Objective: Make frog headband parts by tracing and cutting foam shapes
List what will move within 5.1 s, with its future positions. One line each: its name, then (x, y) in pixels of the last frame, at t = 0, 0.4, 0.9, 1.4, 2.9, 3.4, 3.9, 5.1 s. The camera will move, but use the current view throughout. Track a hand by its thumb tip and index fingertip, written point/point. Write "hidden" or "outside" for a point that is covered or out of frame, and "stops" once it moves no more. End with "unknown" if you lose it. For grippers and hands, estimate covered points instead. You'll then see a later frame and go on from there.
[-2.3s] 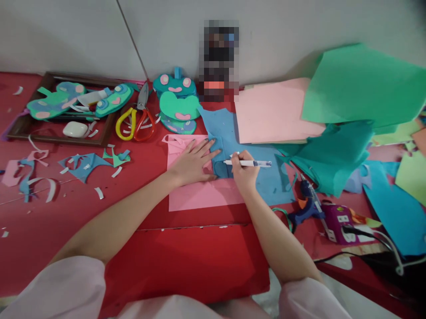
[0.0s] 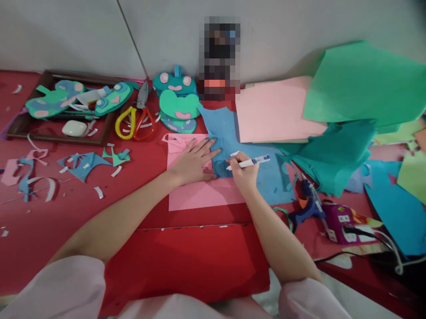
right hand: (232, 156)/(238, 168) (231, 158)/(237, 170) (226, 160)/(234, 173) stops

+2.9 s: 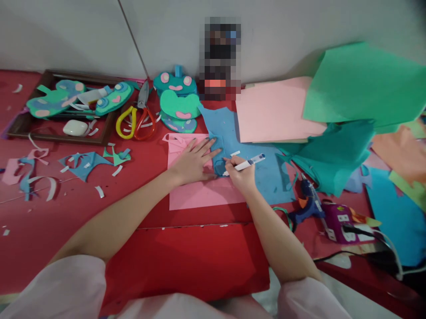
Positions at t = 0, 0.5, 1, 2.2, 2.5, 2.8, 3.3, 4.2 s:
right hand: (226, 162)/(235, 173) (226, 162)/(235, 172) (224, 161)/(232, 172) (227, 161)/(236, 170) (230, 159)/(238, 169) (234, 154)/(240, 166) (229, 159)/(238, 170) (226, 159)/(234, 172)

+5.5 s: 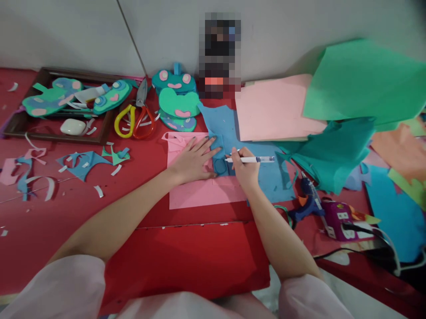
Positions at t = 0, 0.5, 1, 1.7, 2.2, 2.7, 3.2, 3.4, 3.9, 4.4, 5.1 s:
white marker pen: (250, 159) (250, 158) (258, 158) (244, 159) (248, 159) (256, 159) (248, 160) (247, 160) (249, 160) (246, 161) (251, 160)
right hand: (233, 149)/(239, 163) (232, 153)/(239, 165) (244, 144)/(242, 159) (230, 150)/(231, 163) (235, 149)/(237, 163) (244, 147)/(243, 163) (234, 149)/(234, 164) (233, 149)/(233, 165) (236, 150)/(238, 164) (232, 150)/(234, 166) (237, 151)/(239, 165)

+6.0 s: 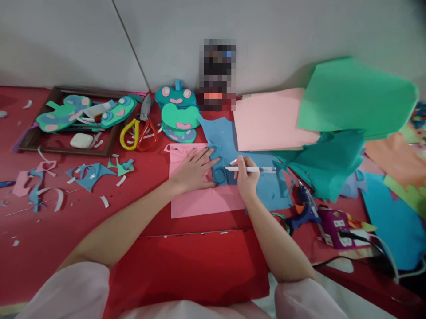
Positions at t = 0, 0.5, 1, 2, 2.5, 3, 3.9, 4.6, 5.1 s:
white marker pen: (251, 169) (238, 170) (216, 160) (215, 155) (106, 138) (93, 140) (98, 150) stops
scissors with yellow and red handles: (142, 124) (142, 124) (142, 124) (142, 124) (142, 124) (142, 124) (143, 124) (140, 120) (130, 107)
left hand: (216, 185)/(220, 159) (214, 185)/(219, 158) (210, 166)/(215, 153) (206, 165)/(205, 168) (106, 156)/(103, 150) (108, 155)/(94, 140) (141, 144)/(131, 134) (138, 137)/(137, 113) (127, 131)/(132, 103)
right hand: (240, 157)/(235, 167) (229, 159)/(227, 153) (225, 162)/(223, 153) (224, 163)/(222, 147) (225, 163)/(233, 140) (225, 163)/(232, 140) (224, 164)/(229, 141) (224, 164)/(226, 145) (224, 164)/(226, 144)

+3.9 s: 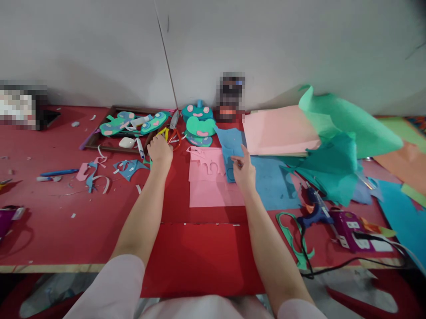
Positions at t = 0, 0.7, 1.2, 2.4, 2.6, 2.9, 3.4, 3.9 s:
scissors with yellow and red handles: (171, 131) (171, 128) (168, 117) (234, 155) (235, 154) (238, 153) (242, 152) (246, 152)
left hand: (170, 146)/(162, 138) (170, 139)/(171, 122) (166, 132)/(172, 114) (221, 159)/(222, 154) (221, 160)/(225, 156) (223, 162)/(230, 157) (230, 168)/(239, 158) (230, 164)/(236, 160)
right hand: (237, 163)/(241, 144) (237, 163)/(238, 147) (237, 163)/(238, 146) (235, 163)/(229, 160) (234, 163)/(230, 158) (236, 161)/(231, 160) (242, 154)/(241, 155) (240, 155)/(246, 158)

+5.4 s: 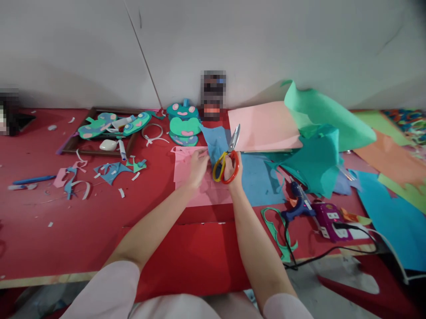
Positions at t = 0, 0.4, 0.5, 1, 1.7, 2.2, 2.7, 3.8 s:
scissors with yellow and red handles: (230, 155) (230, 155) (229, 155) (247, 152) (230, 151) (229, 154) (242, 151) (244, 162)
light blue foam sheet: (249, 167) (248, 167) (248, 168) (254, 175) (250, 169) (247, 168) (252, 169) (257, 164)
left hand: (208, 157)/(208, 150) (213, 159)/(216, 158) (214, 161)/(215, 161) (212, 162)/(210, 163) (213, 163)/(212, 162) (215, 162)/(213, 162) (221, 168)/(218, 165) (227, 147)/(227, 145)
right hand: (226, 155)/(226, 157) (227, 155)/(227, 158) (226, 154)/(227, 158) (232, 153)/(240, 157) (217, 157)/(230, 153) (217, 157)/(221, 159) (237, 151)/(231, 158) (250, 160)/(231, 173)

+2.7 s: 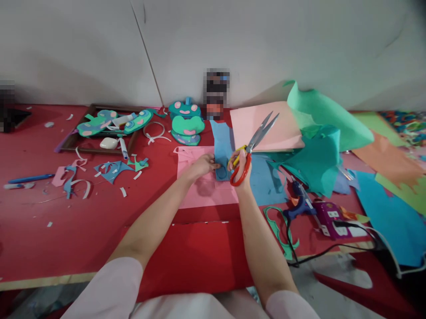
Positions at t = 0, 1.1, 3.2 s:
scissors with yellow and red handles: (247, 151) (250, 161) (228, 171)
light blue foam sheet: (255, 168) (261, 163) (247, 155)
left hand: (224, 167)/(221, 164) (232, 146)/(232, 144) (217, 152)/(218, 149)
right hand: (242, 150)/(235, 157) (256, 159)/(236, 172) (231, 177)/(216, 190)

